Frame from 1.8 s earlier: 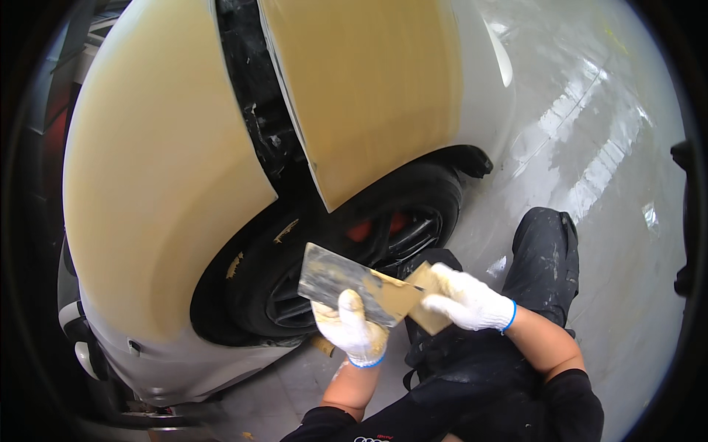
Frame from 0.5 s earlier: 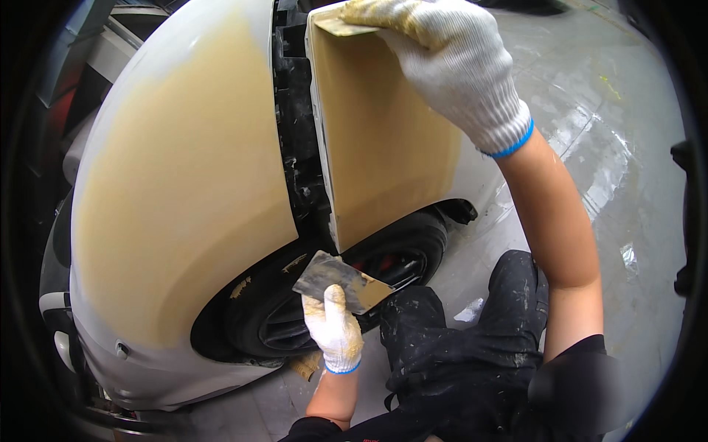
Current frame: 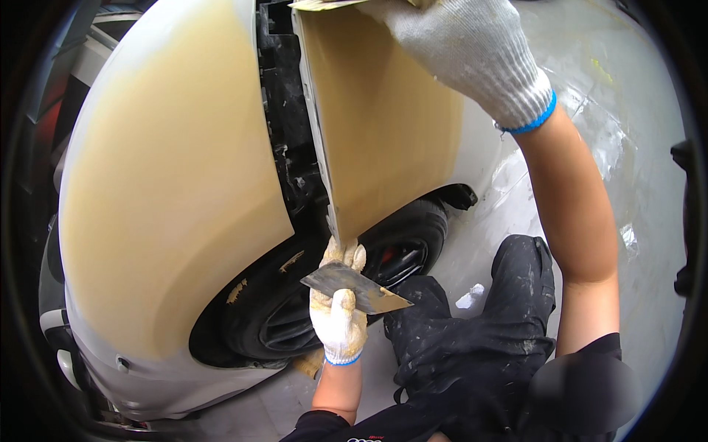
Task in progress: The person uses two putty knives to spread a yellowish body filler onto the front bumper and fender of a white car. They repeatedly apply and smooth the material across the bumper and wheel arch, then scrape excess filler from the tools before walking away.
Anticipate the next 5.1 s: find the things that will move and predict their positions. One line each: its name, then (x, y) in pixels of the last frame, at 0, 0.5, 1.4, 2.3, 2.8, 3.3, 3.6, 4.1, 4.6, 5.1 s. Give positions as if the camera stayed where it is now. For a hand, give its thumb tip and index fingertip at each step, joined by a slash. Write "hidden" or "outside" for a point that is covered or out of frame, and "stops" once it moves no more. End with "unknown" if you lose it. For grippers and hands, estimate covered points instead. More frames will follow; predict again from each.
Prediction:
gray metal putty knife with a blob of filler: (356, 290) (350, 294) (335, 302) (345, 299) (359, 294) (416, 272) (407, 275) (400, 278) (413, 272) (412, 279)
putty knife coated in yellow filler: (337, 3) (361, 100) (383, 221) (404, 296) (433, 280) (527, 246) (514, 239) (511, 165) (493, 123) (481, 159)
left hand: (346, 293)/(326, 246) (342, 296)/(342, 252) (334, 291)/(342, 298) (330, 302)/(312, 282) (354, 296)/(334, 276) (421, 275)/(406, 262) (409, 271)/(404, 274) (398, 278)/(396, 276) (408, 273)/(401, 273) (408, 278)/(400, 272)
right hand: (366, 3)/outside (404, 106)/(359, 94) (382, 265)/(354, 245) (416, 309)/(413, 290) (435, 315)/(420, 304) (531, 246)/(530, 235) (519, 237)/(517, 229) (515, 178)/(517, 155) (498, 150)/(495, 118) (491, 190)/(479, 160)

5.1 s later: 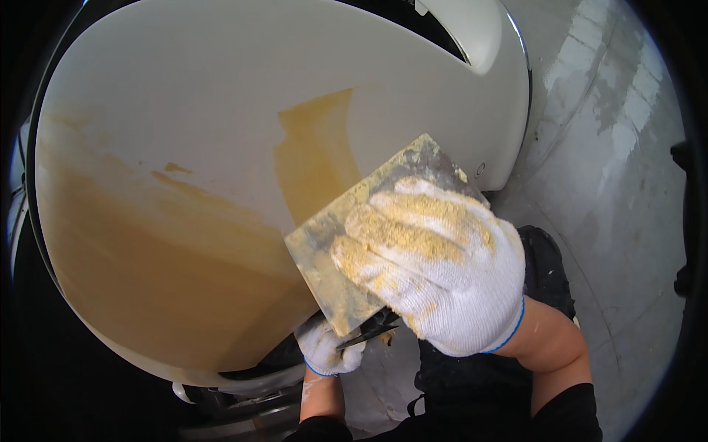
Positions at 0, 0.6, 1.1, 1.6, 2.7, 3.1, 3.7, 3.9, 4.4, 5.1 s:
gray metal putty knife with a blob of filler: (367, 336) (362, 337) (370, 344) (357, 339) (360, 333) (364, 340) (374, 351) (378, 362) (388, 359) (376, 352)
putty knife coated in yellow filler: (382, 230) (374, 153) (405, 221) (604, 142) (428, 103) (414, 201) (584, 269) (464, 369) (437, 165) (490, 320)
left hand: (363, 335)/(352, 331) (361, 331)/(351, 334) (363, 337)/(354, 332) (353, 339)/(344, 334) (357, 333)/(347, 334) (360, 338)/(350, 334) (376, 355)/(376, 345) (368, 375)/(348, 339) (377, 368)/(354, 334) (380, 365)/(357, 338)
right hand: (403, 291)/(354, 255) (438, 152)/(378, 127) (427, 281)/(379, 248) (608, 156)/(607, 131) (521, 127)/(485, 83) (467, 218)/(418, 190) (545, 289)/(552, 257) (468, 375)/(466, 364) (497, 176)/(449, 156) (485, 332)/(474, 317)

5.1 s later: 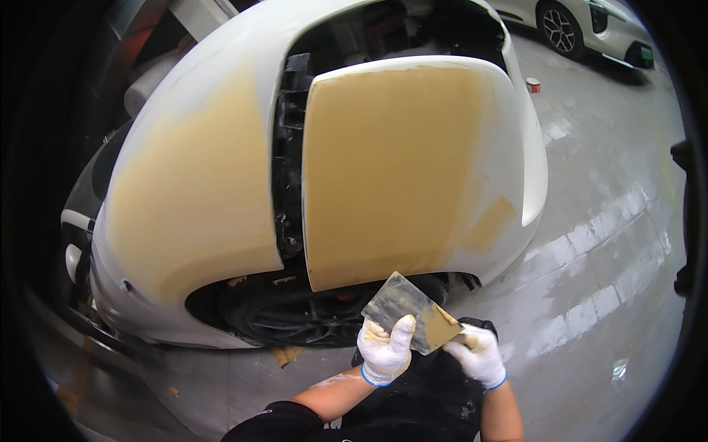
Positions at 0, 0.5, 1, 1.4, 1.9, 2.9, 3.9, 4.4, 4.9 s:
gray metal putty knife with a blob of filler: (412, 314) (418, 331) (448, 371) (419, 361) (401, 372) (361, 362) (271, 351) (268, 342) (289, 345)
putty knife coated in yellow filler: (456, 337) (448, 371) (433, 345) (424, 391) (409, 356) (396, 387) (340, 327) (415, 298) (343, 359)
left hand: (411, 324)/(400, 302) (424, 343)/(426, 319) (450, 380)/(449, 367) (420, 372)/(424, 363) (401, 379)/(407, 363) (354, 364)/(355, 345) (254, 354)/(273, 332) (251, 337)/(263, 321) (277, 343)/(270, 317)
right hand: (450, 345)/(447, 332) (447, 365)/(442, 341) (447, 353)/(435, 342) (426, 370)/(422, 351) (423, 365)/(408, 354) (396, 380)/(395, 368) (320, 352)/(340, 316) (386, 320)/(419, 291) (349, 389)/(345, 350)

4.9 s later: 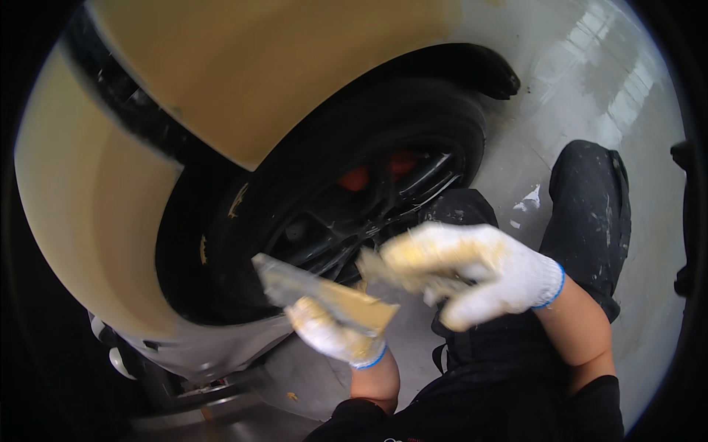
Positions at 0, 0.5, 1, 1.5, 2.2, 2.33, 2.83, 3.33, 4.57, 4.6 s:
gray metal putty knife with a blob of filler: (323, 297) (459, 266) (469, 271) (471, 270) (475, 268) (477, 267) (475, 256) (512, 261) hidden hidden
putty knife coated in yellow filler: (404, 278) (510, 244) (510, 194) (511, 194) (510, 196) (510, 197) (502, 193) (541, 114) (603, 320) (605, 341)
left hand: (302, 305)/(278, 274) (447, 267)/(447, 238) (458, 271)/(459, 245) (462, 269)/(464, 247) (466, 266)/(468, 244) (469, 265)/(470, 245) (463, 253)/(466, 233) (504, 260)/(505, 238) unknown
right hand: (440, 326)/(398, 260) (507, 263)/(491, 228) (512, 200)/(506, 181) (512, 200)/(506, 183) (511, 202)/(506, 187) (511, 203)/(506, 187) (501, 197)/(498, 183) (537, 131)/(538, 86) (613, 291)/(596, 277) (614, 318)/(598, 303)

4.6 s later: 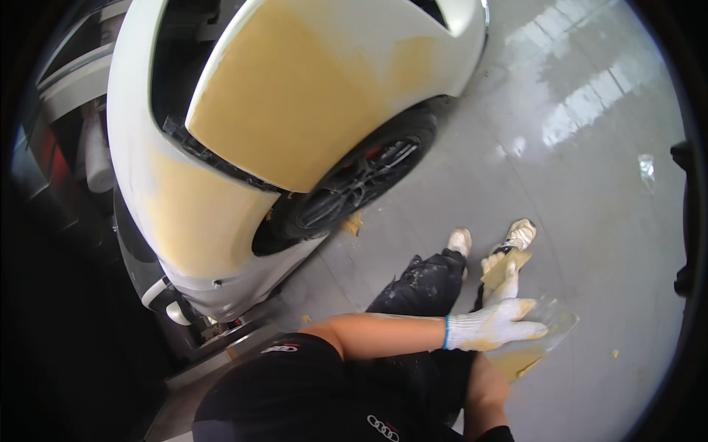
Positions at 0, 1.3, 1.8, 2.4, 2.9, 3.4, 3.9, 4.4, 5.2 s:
gray metal putty knife with a blob of filler: (531, 340) (625, 160) (584, 159) (588, 42) outside outside (259, 25) (227, 102) hidden
putty knife coated in yellow filler: (504, 270) (642, 222) (611, 241) (654, 107) (595, 107) (561, 91) outside outside (309, 74)
left hand: (533, 325)/(527, 316) (616, 144)/(621, 149) (569, 143)/(582, 149) (587, 33)/(562, 32) outside outside (266, 25)/(255, 30) (227, 92)/(234, 87) (364, 241)/(401, 249)
right hand: (507, 256)/(505, 244) (641, 212)/(631, 208) (615, 229)/(600, 222) unknown

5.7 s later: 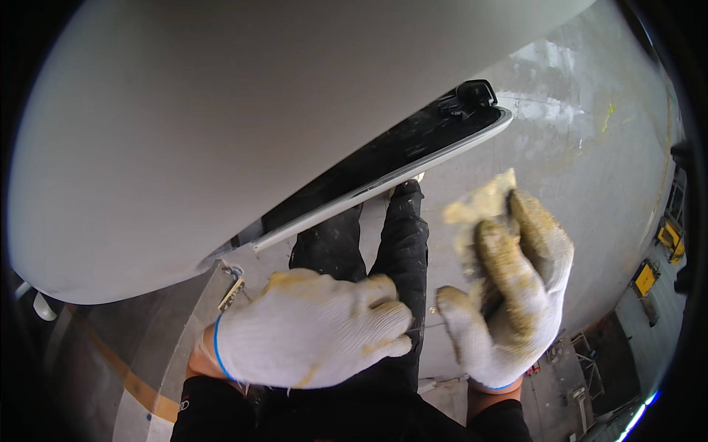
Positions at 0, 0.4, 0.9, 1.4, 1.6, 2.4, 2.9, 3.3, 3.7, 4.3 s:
gray metal putty knife with a blob of filler: hidden (412, 266) (468, 239) (359, 310) (347, 317) (349, 315) (347, 321) (353, 326) (341, 347) (316, 371)
putty knife coated in yellow filler: (489, 234) (537, 236) (550, 232) (428, 237) (417, 229) (416, 226) (420, 226) (422, 226) (413, 230) (412, 234)
left hand: (391, 341)/(383, 315) (366, 273)/(351, 283) (432, 265)/(407, 262) (337, 324)/(318, 314) (331, 328)/(312, 317) (327, 330)/(309, 315) (329, 327)/(303, 325) (328, 331)/(298, 327) (315, 353)/(294, 343) (313, 356)/(307, 352)
right hand: (432, 302)/(484, 229) (495, 274)/(541, 224) (514, 268)/(553, 222) (394, 307)/(407, 253) (386, 306)/(390, 252) (387, 302)/(390, 251) (390, 301)/(393, 250) (395, 296)/(396, 250) (385, 299)/(388, 256) (400, 298)/(400, 259)

